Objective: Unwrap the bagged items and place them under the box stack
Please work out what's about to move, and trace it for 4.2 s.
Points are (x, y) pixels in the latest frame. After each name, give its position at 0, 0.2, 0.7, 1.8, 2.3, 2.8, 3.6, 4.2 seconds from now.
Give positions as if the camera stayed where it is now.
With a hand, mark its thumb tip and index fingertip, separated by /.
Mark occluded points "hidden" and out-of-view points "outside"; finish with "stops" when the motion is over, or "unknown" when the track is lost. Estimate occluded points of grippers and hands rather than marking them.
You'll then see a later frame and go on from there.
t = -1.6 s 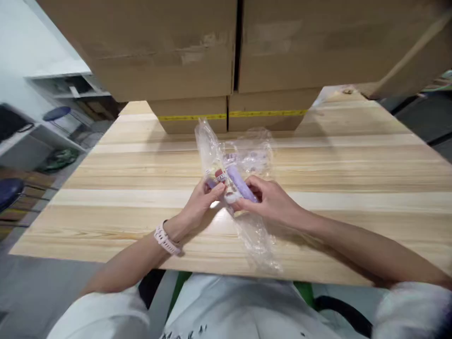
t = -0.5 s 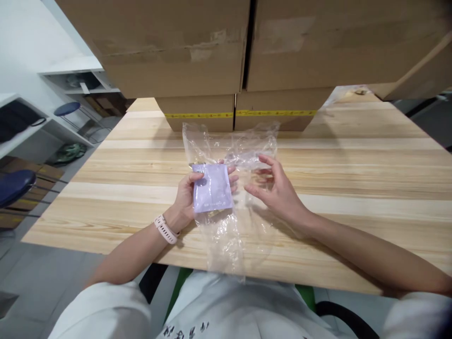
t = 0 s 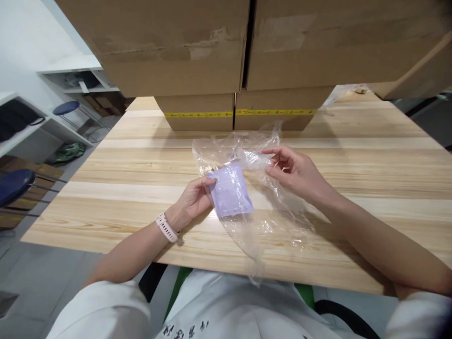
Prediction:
purple packet bundle in clear plastic: (230, 190) (230, 191) (234, 196) (238, 181) (237, 186) (234, 194) (245, 208) (238, 195)
left hand: (217, 182)/(223, 165) (219, 183)/(224, 164) (222, 185)/(233, 170) (204, 168)/(200, 158) (189, 160)/(157, 136) (225, 215)/(235, 186) (240, 214)/(243, 197) (237, 198)/(232, 184)
right hand: (265, 167)/(262, 152) (267, 168)/(261, 164) (237, 208)/(235, 203) (245, 192)/(248, 197) (249, 199)/(241, 198) unknown

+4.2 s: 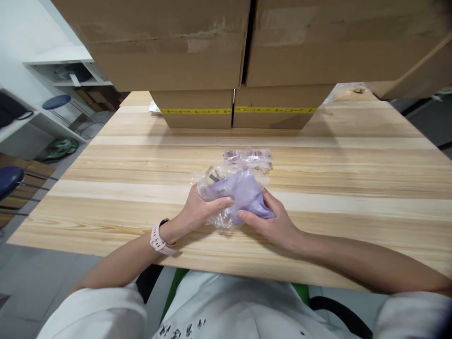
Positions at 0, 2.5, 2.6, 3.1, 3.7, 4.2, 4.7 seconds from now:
clear plastic wrap for round purple items: (247, 159) (247, 159) (247, 159) (241, 166) (234, 184) (234, 187) (229, 177)
small round purple item: (232, 157) (232, 157) (232, 157) hidden hidden hidden (216, 173)
small round purple item: (257, 157) (257, 157) (257, 157) hidden hidden hidden (242, 177)
left hand: (236, 198)/(230, 183) (237, 198)/(241, 200) (237, 199)/(241, 200) (233, 192)/(232, 176) (235, 195)/(234, 180) (227, 188)/(226, 164) (186, 147)/(185, 154)
right hand: (237, 210)/(237, 190) (320, 107)/(315, 109) (309, 124)/(302, 128) (248, 158)/(244, 162) (237, 186)/(238, 162) (243, 184)/(236, 163) (267, 179)/(274, 183)

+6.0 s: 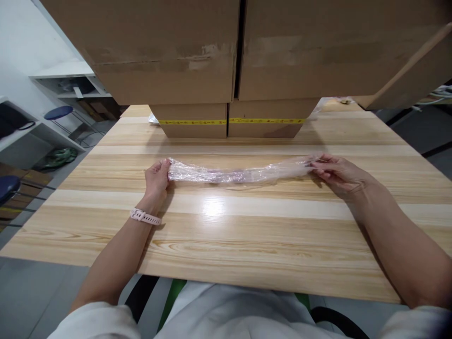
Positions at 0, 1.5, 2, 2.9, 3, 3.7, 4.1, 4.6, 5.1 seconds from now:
clear plastic wrap for round purple items: (237, 175) (238, 183) (237, 205) (243, 207) (242, 206) (247, 196) (249, 196) (251, 199) (259, 189)
small round purple item: (220, 177) hidden hidden hidden hidden hidden hidden hidden (224, 189)
small round purple item: (239, 176) (238, 183) (236, 204) (241, 208) (239, 208) (246, 205) (249, 206) (251, 209) (254, 212)
left hand: (172, 158)/(169, 168) (208, 178)/(209, 178) (216, 187)/(217, 190) (237, 212)/(241, 203) (237, 213)/(243, 200) (239, 221)/(243, 220) (241, 206)/(248, 196) (255, 216)/(245, 212) (248, 211)/(245, 211)
right hand: (310, 163)/(309, 160) (268, 179)/(266, 187) (260, 200)/(263, 205) (251, 194)/(246, 184) (242, 194)/(239, 187) (269, 168)/(271, 172) (259, 181)/(255, 171) (253, 179)/(261, 182) (276, 165)/(285, 168)

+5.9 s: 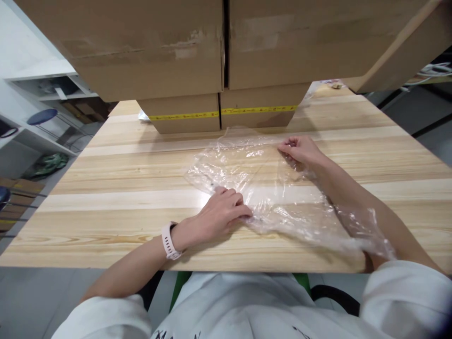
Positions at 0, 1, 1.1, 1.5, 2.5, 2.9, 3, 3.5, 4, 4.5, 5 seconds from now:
clear plastic wrap for round purple items: (265, 188) (269, 196) (268, 196) (259, 195) (259, 195) (259, 195) (259, 195) (256, 196) (238, 194) (231, 193) (234, 196)
small round purple item: hidden (219, 194) (219, 194) (220, 191) (224, 196) (209, 175) (216, 180) (246, 173) (241, 203) (220, 197) (230, 196)
small round purple item: (246, 216) (247, 212) (247, 212) (247, 212) (242, 220) (240, 207) (241, 192) (255, 167) (246, 200) (226, 196) (235, 195)
left hand: (246, 215)/(249, 216) (227, 224)/(220, 230) (226, 223)/(217, 231) (225, 198)/(221, 190) (223, 199)/(231, 191) (212, 172)/(216, 177) (217, 178)/(221, 177) (241, 214)/(236, 181) (213, 174)/(208, 179) (225, 196)/(224, 180) (238, 206)/(240, 192)
right hand: (273, 148)/(283, 151) (280, 146)/(286, 148) (280, 146)/(286, 148) (267, 164)/(273, 168) (245, 229)/(237, 220) (243, 216)/(241, 210) (240, 206)/(240, 199) (244, 177)/(251, 173) (247, 211)/(241, 203) (238, 202)/(230, 197) (233, 199)/(232, 192)

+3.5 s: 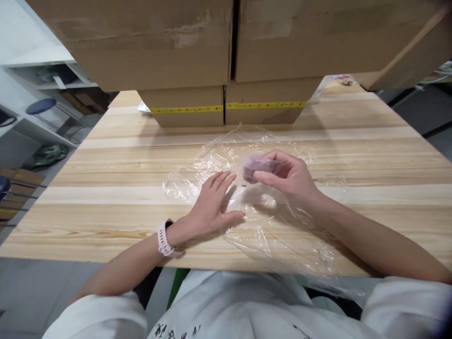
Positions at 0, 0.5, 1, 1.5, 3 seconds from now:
clear plastic wrap for round purple items: (260, 196) (243, 194) (235, 193) (238, 196) (230, 191)
small round purple item: (251, 171) (245, 202) (223, 195) (233, 194) (231, 183)
small round purple item: (261, 166) (251, 199) (230, 194) (239, 193) (237, 180)
left hand: (243, 213)/(239, 179) (217, 171)/(211, 176) (228, 194)/(227, 177) (241, 205)/(244, 190) (216, 175)/(213, 171)
right hand: (249, 176)/(256, 171) (251, 211)/(245, 203) (241, 201)/(233, 195) (235, 197)/(235, 190) (237, 184)/(231, 179)

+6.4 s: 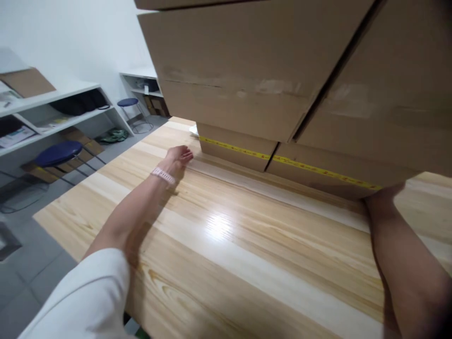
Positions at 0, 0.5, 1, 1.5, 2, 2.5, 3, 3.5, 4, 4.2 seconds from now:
silver foil pouch: (194, 129) (201, 149) (213, 183) (237, 251) (264, 252) (281, 269) stops
red-and-white pack in clear plastic: hidden hidden hidden (210, 316) (222, 326) (256, 271) (234, 263) (240, 264) (251, 256) (256, 252)

